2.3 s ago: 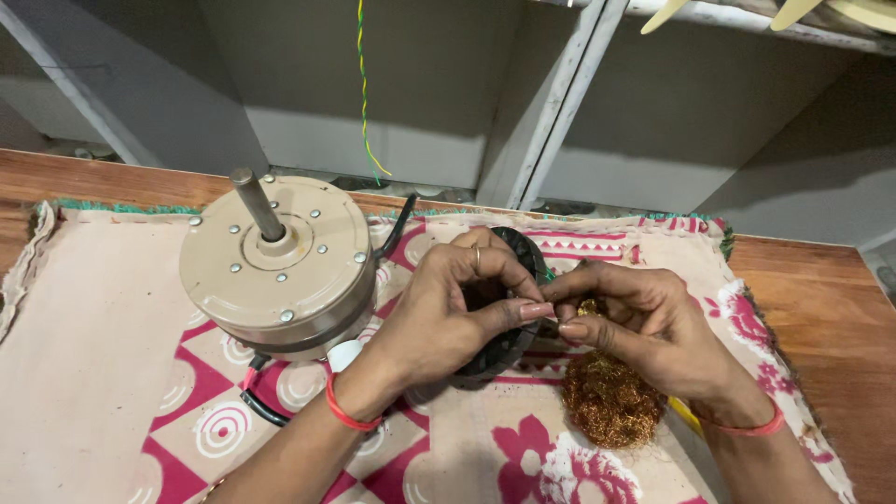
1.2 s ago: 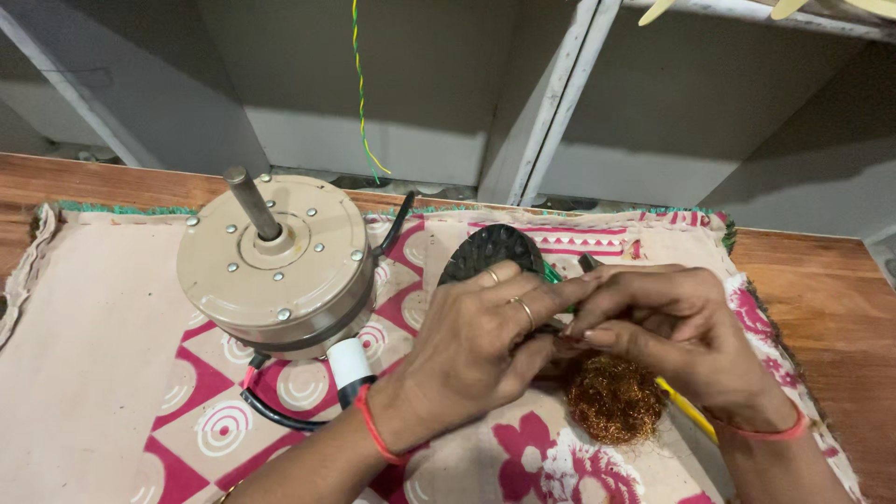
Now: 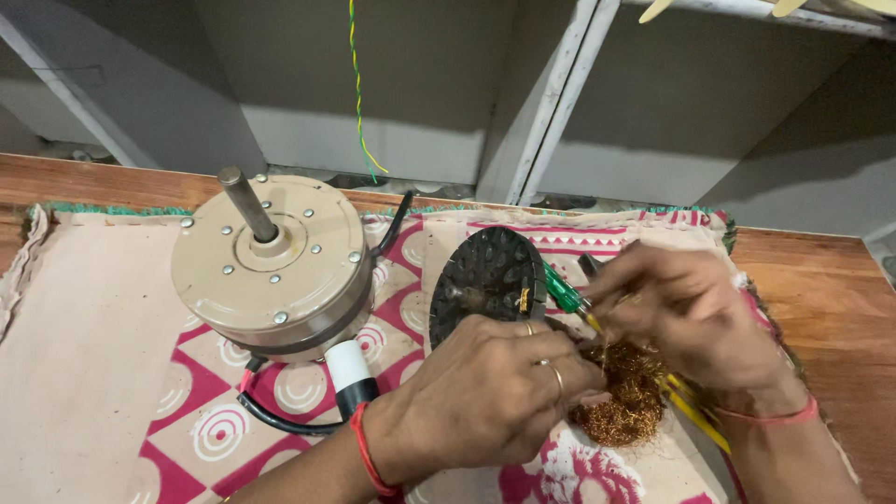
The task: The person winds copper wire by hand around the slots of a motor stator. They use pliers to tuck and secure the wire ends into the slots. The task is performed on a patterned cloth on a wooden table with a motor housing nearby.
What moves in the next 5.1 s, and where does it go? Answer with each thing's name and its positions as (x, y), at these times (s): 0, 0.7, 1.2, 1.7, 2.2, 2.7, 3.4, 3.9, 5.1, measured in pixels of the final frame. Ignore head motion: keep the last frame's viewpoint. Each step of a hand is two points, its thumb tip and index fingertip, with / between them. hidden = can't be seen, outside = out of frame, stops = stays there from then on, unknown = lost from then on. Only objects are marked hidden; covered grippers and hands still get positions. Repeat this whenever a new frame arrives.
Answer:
black slotted motor stator: (487, 291) (487, 291) (494, 303) (496, 307) (494, 302) (494, 308) (494, 302) (494, 305) (486, 297)
small hank of thin copper wire: (620, 311) hidden hidden hidden hidden (616, 285) (609, 280) (597, 331) hidden
left hand: (584, 402)/(584, 388) (562, 357)/(580, 351) (535, 304)/(545, 296) (527, 288)/(527, 277) (512, 268)/(513, 251) (508, 258)/(510, 234) (514, 271)/(522, 255) (527, 274)/(516, 270) (535, 405)/(523, 399)
right hand: (614, 306)/(601, 310) (597, 344)/(559, 337) (577, 321)/(551, 323) (561, 326)/(541, 329) (556, 311)/(546, 305) (588, 292)/(584, 281) (584, 293)/(570, 283) (576, 349)/(552, 344) (589, 335)/(563, 323)

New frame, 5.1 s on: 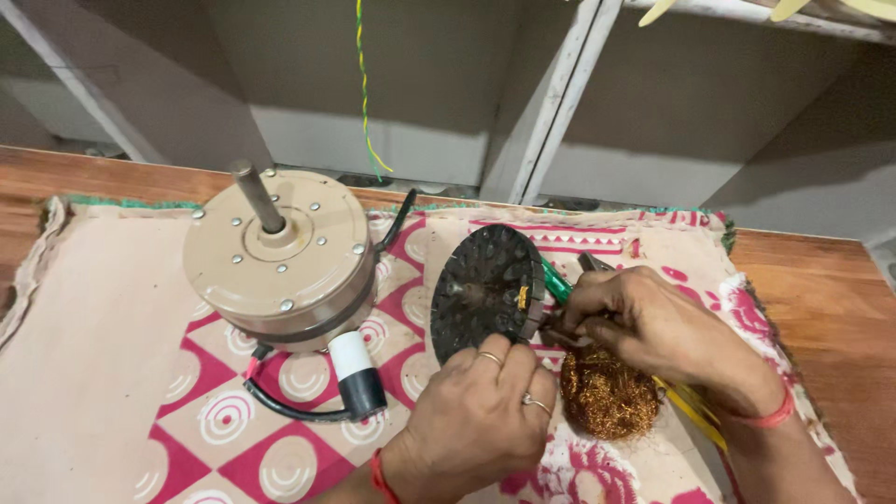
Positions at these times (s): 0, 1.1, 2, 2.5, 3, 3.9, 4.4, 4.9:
small hank of thin copper wire: hidden (618, 339) (609, 320) (615, 292) (620, 268) (593, 287) (610, 317) (633, 357)
left hand: (533, 400)/(522, 392) (579, 380)/(552, 381) (523, 310)/(520, 318) (508, 279)/(500, 303) (500, 265)/(494, 290) (511, 261)/(495, 282) (518, 276)/(504, 267) (584, 379)/(582, 351)
right hand: (589, 333)/(563, 321) (615, 341)/(607, 324) (576, 343)/(554, 334) (576, 323)/(549, 308) (590, 276)/(584, 269) (571, 294)/(563, 288) (579, 366)/(558, 360) (616, 390)/(596, 375)

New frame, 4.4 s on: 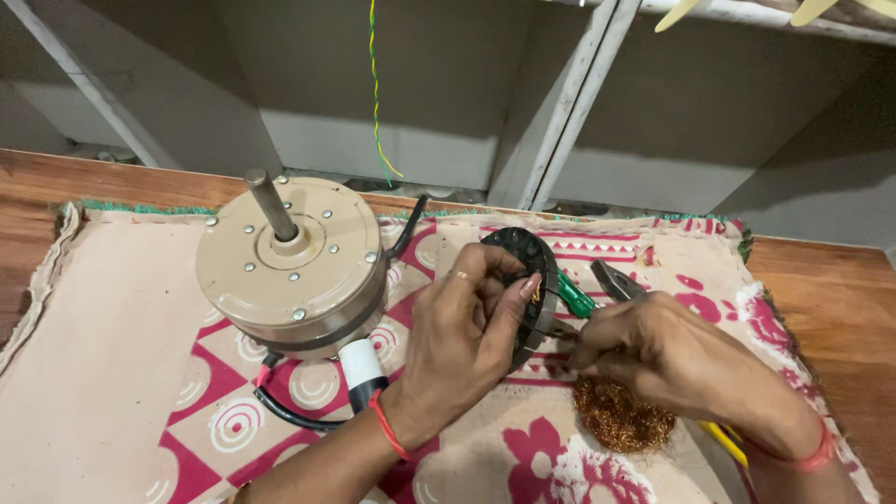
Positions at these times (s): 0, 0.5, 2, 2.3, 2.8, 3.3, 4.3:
small hank of thin copper wire: (626, 326) (650, 367) hidden hidden (608, 317) (637, 286) hidden
left hand: (532, 283)/(518, 274) (601, 391)/(598, 362) (561, 357)/(559, 351) (541, 297)/(532, 298) (545, 295)/(535, 295) (524, 273)/(509, 280) (514, 274)/(498, 285)
right hand: (593, 375)/(572, 369) (633, 401)/(611, 385) (577, 362)/(558, 351) (586, 345)/(566, 333) (576, 334)/(560, 331) (604, 294)/(594, 285) (600, 292)/(576, 302)

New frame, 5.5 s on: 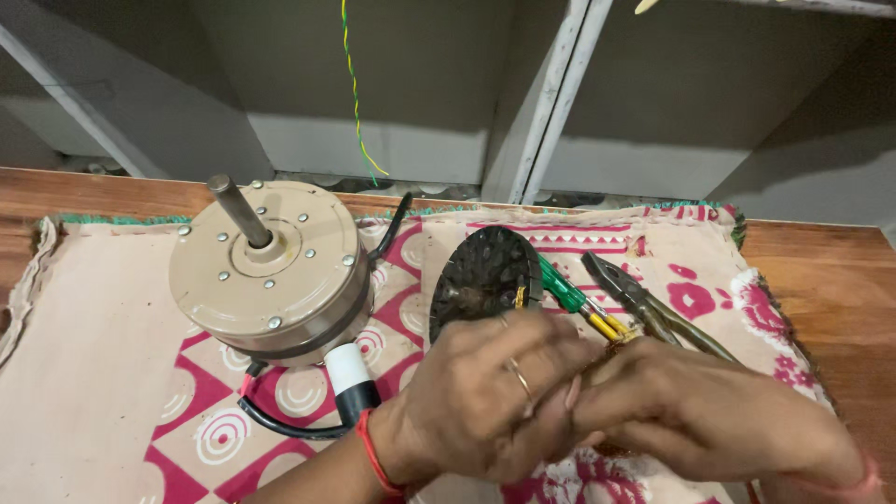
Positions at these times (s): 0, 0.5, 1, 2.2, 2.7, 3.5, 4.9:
black slotted motor stator: (486, 288) (486, 288) (486, 288) (495, 303) (485, 291) (492, 309) (496, 301)
left hand: (565, 385)/(574, 344) (530, 324)/(536, 321) (532, 311)/(532, 311) (504, 269)/(499, 261) (556, 383)/(586, 347) (512, 302)/(511, 256) (508, 269)/(495, 244)
right hand: (608, 444)/(599, 448) (580, 330)/(556, 325) (571, 323)/(550, 321) (579, 334)/(548, 324) (596, 405)/(581, 405) (586, 323)/(566, 322) (565, 278)/(569, 274)

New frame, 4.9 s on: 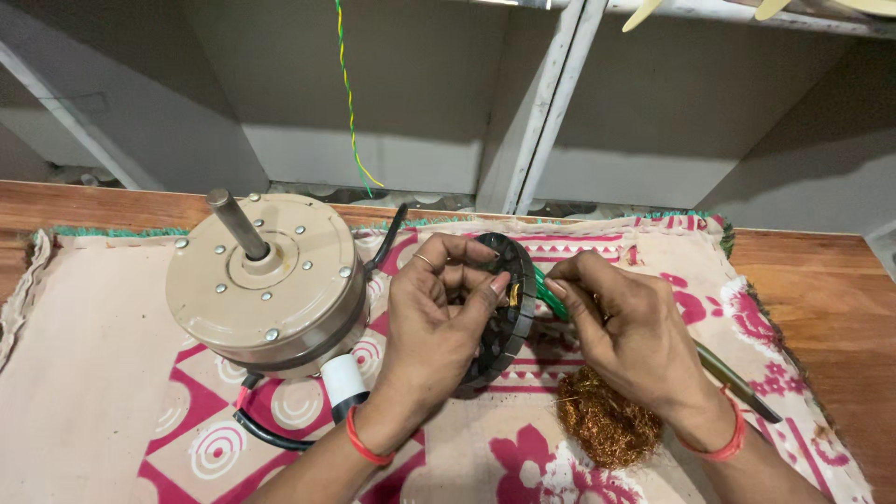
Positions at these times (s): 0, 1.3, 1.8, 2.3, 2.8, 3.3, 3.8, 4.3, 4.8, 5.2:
small hank of thin copper wire: hidden (663, 353) (598, 324) (591, 321) (596, 344) (585, 326) (576, 321) (583, 293) (585, 315) (594, 305)
left hand: (503, 278)/(490, 254) (563, 390)/(581, 349) (516, 310)/(516, 316) (545, 323)/(538, 321) (568, 352)/(558, 351) (517, 292)/(512, 297) (505, 281)/(500, 286) (508, 274)/(501, 285) (507, 290)/(506, 272) (503, 279)/(505, 262)
right hand: (559, 288)/(563, 283) (613, 376)/(607, 375) (575, 346)/(547, 317) (562, 343)/(547, 326) (563, 366)/(550, 360) (548, 348)/(537, 344) (549, 336)/(531, 332) (566, 298)/(552, 303) (558, 331)/(544, 342) (559, 282)/(560, 309)

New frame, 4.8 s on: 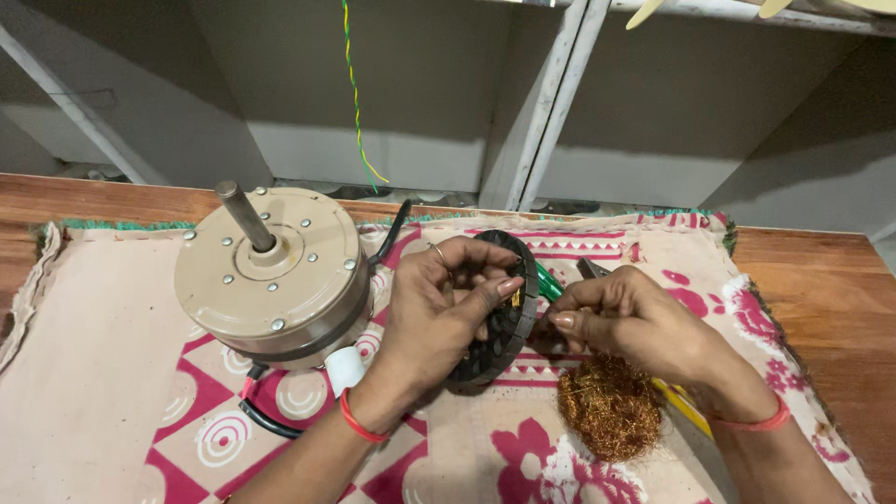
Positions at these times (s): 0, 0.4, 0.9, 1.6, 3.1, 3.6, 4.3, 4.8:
small hank of thin copper wire: (588, 311) (597, 301) (609, 288) hidden (586, 297) (589, 320) (580, 316) (574, 313)
left hand: (510, 284)/(510, 267) (507, 273)/(509, 256) (503, 270)/(504, 252) (488, 258)/(478, 232) (503, 292)/(498, 260) (526, 316)/(524, 278) (534, 309)/(522, 300) (523, 291)/(518, 283)
right hand: (562, 326)/(547, 337) (563, 278)/(563, 305) (569, 285)/(553, 293) (580, 340)/(564, 329) (560, 312)/(550, 299) (569, 338)/(540, 328) (563, 349)/(553, 344) (550, 324)/(544, 323)

